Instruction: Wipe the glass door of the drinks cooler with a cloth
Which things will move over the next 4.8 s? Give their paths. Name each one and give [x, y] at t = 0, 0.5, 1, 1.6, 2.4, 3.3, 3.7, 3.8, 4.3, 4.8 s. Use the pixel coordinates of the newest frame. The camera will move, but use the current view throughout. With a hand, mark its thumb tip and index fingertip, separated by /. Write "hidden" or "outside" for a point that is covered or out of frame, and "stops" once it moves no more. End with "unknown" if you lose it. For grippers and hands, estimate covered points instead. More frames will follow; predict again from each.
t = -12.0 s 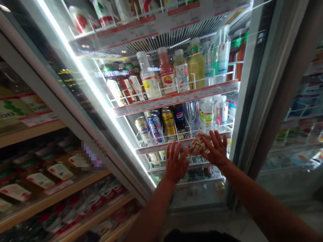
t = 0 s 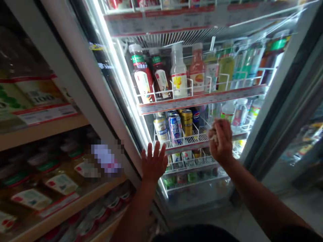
crumpled beige cloth: [215, 135] [215, 129] [211, 136] [213, 137] [211, 137] [210, 132] [217, 126] [217, 127] [215, 137] [211, 141]
right hand: [210, 139]/[216, 128] [211, 138]/[215, 125] [209, 142]/[209, 132] [213, 141]/[214, 129] [212, 141]/[211, 131] [210, 140]/[208, 130] [214, 135]/[215, 124] [214, 136]/[215, 124] [212, 139]/[213, 129] [212, 141]/[211, 131]

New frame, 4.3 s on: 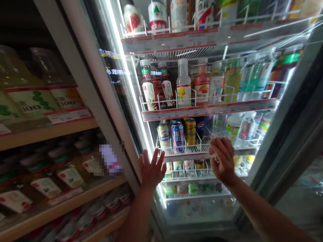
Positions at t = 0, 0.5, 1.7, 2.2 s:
right hand: [213, 152]/[213, 143] [212, 153]/[211, 144] [212, 156]/[209, 148] [213, 157]/[211, 150]

